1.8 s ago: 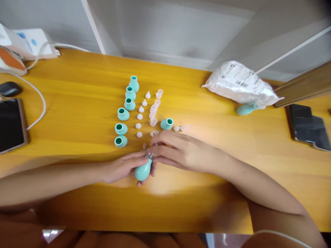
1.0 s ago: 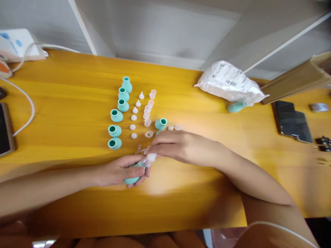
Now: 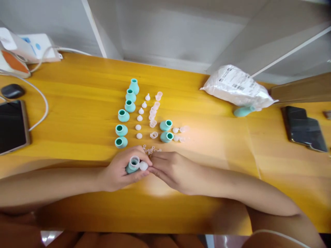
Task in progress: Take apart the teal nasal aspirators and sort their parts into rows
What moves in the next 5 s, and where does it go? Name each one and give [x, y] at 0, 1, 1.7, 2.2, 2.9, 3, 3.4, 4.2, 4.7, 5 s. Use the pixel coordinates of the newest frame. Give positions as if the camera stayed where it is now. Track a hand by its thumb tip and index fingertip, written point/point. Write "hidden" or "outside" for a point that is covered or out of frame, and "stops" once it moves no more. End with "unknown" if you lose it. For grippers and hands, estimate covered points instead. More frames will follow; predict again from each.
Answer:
teal aspirator bulb: [132, 167] [134, 161] [138, 173] [145, 184] [144, 174] [144, 174] [143, 174] [147, 174] [143, 174] [148, 180]
white nozzle tip: [144, 165] [145, 158] hidden hidden [179, 115] [177, 119] [176, 121] stops
clear plastic connector tube: [135, 162] [138, 149] [145, 159] [155, 164] [152, 160] [152, 160] [152, 159] [154, 167] [157, 174] [160, 182]
left hand: [149, 170]/[150, 166] [150, 162]/[142, 164] [147, 183]/[146, 174] [146, 192]/[156, 176] [145, 183]/[153, 171] [145, 183]/[154, 172] [144, 182]/[152, 170] [149, 176]/[155, 166] [146, 177]/[154, 170] [152, 190]/[154, 180]
right hand: [148, 171]/[148, 174] [155, 161]/[155, 161] [153, 175]/[150, 172] [162, 175]/[163, 175] [177, 121]/[176, 115] [176, 124]/[174, 119] [177, 124]/[174, 120] [164, 165]/[154, 164] [162, 173]/[159, 173] [160, 181]/[153, 180]

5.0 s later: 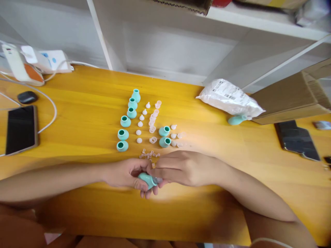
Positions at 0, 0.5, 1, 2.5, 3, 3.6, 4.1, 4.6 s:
teal aspirator bulb: [147, 181] [159, 123] [166, 118] [165, 121] stops
teal aspirator bulb: [236, 120] [236, 120] [236, 120] [179, 189] [136, 176] [140, 175] [129, 172] [136, 177]
clear plastic connector tube: [158, 180] [175, 144] [185, 124] [182, 126] stops
white nozzle tip: hidden hidden hidden [211, 172] [173, 161] [150, 155] [145, 153] [154, 166]
clear plastic connector tube: hidden hidden hidden [200, 177] [143, 164] [144, 163] [137, 160] [144, 173]
left hand: [150, 189]/[153, 182] [163, 129]/[165, 122] [164, 120]/[167, 118] [148, 191]/[159, 173] [148, 177]/[146, 174] [150, 173]/[148, 171] [136, 164]/[135, 173] [146, 189]/[142, 183]
right hand: [158, 182]/[151, 181] [192, 123]/[190, 125] [184, 128]/[179, 129] [207, 166]/[200, 170] [150, 165]/[140, 160] [148, 167]/[144, 165] [148, 160]/[147, 158] [153, 158]/[156, 175]

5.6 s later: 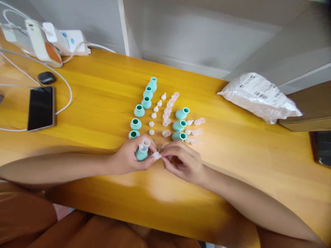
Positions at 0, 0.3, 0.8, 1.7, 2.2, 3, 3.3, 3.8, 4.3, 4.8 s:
teal aspirator bulb: [141, 154] [142, 157] [143, 156] [144, 157] [149, 159] [153, 178] [154, 174] [154, 168] [154, 169] [220, 100]
white nozzle tip: [157, 156] [154, 156] [157, 159] [193, 110] stops
clear plastic connector tube: [145, 145] [148, 149] [148, 149] [151, 151] [159, 153] [170, 178] [229, 101] [203, 111] [193, 115] [193, 115]
left hand: [156, 158]/[153, 152] [154, 160]/[150, 153] [159, 164]/[152, 158] [154, 165]/[154, 159] [153, 167]/[158, 155] [154, 187]/[158, 174] [154, 188]/[163, 171] [156, 185]/[161, 165] [154, 195]/[150, 165] [141, 208]/[160, 163]
right hand: [162, 158]/[160, 155] [165, 153]/[161, 153] [159, 166]/[157, 156] [194, 111]/[193, 110] [216, 108]/[206, 107] [173, 191]/[158, 179] [221, 103]/[216, 97] [201, 116]/[200, 107] [188, 154]/[182, 138] [227, 110]/[246, 89]

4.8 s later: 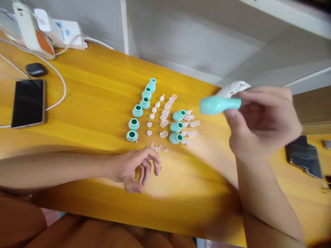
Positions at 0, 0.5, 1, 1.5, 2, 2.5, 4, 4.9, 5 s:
teal aspirator bulb: [217, 105] [185, 104] [182, 106] stops
clear plastic connector tube: [190, 118] [190, 118] [190, 118] [191, 117] [197, 115] [200, 110] stops
left hand: [139, 209]/[158, 164] [144, 203]/[156, 173] [147, 198]/[156, 173] [147, 191]/[156, 172] [148, 190]/[155, 173] [142, 187]/[147, 182] [146, 187]/[150, 154] [148, 175]/[159, 156] [148, 176]/[159, 156]
right hand: [224, 115]/[242, 97] [191, 103]/[187, 104] [199, 111]/[192, 113] [193, 117]/[186, 121] [198, 117]/[194, 117] [196, 114]/[196, 111] [201, 115]/[198, 110] stops

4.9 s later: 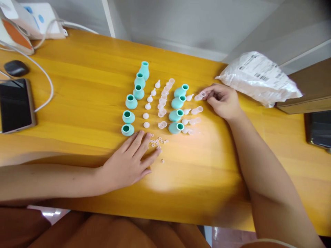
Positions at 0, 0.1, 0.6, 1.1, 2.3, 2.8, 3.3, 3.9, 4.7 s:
left hand: [149, 169]/[159, 149] [150, 169]/[159, 148] [151, 168]/[158, 145] [153, 178]/[166, 153] [151, 182]/[161, 146] [150, 157]/[166, 141] [139, 156]/[144, 173] [99, 115]/[102, 115] [129, 149]/[133, 149]
right hand: [203, 100]/[200, 96] [204, 100]/[200, 96] [205, 100]/[200, 96] [205, 100]/[198, 96] [204, 100]/[200, 97] [206, 98]/[201, 94] [233, 85]/[229, 96] [210, 122]/[207, 125] [183, 129]/[183, 127]

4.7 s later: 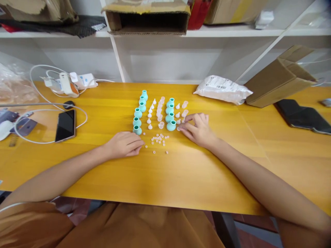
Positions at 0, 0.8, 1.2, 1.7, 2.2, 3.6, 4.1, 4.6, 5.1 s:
white nozzle tip: [179, 129] [162, 143] [157, 152] [158, 149] [158, 149] [156, 157] stops
small clear ring: [146, 147] [152, 143] [154, 147] [154, 149] [155, 150] hidden hidden hidden hidden
left hand: [140, 145]/[143, 145] [150, 147]/[149, 146] [153, 149]/[150, 146] [154, 153]/[152, 150] [156, 152]/[153, 150] [156, 162]/[156, 157] [155, 161]/[154, 159] [149, 148]/[157, 150] [151, 152]/[158, 154]
right hand: [180, 128]/[180, 128] [166, 142]/[163, 142] [161, 152]/[161, 153] [162, 151]/[164, 152] [162, 150]/[164, 152] [161, 159]/[160, 161] [194, 120]/[193, 123] [190, 124]/[188, 117] [190, 130]/[187, 126]

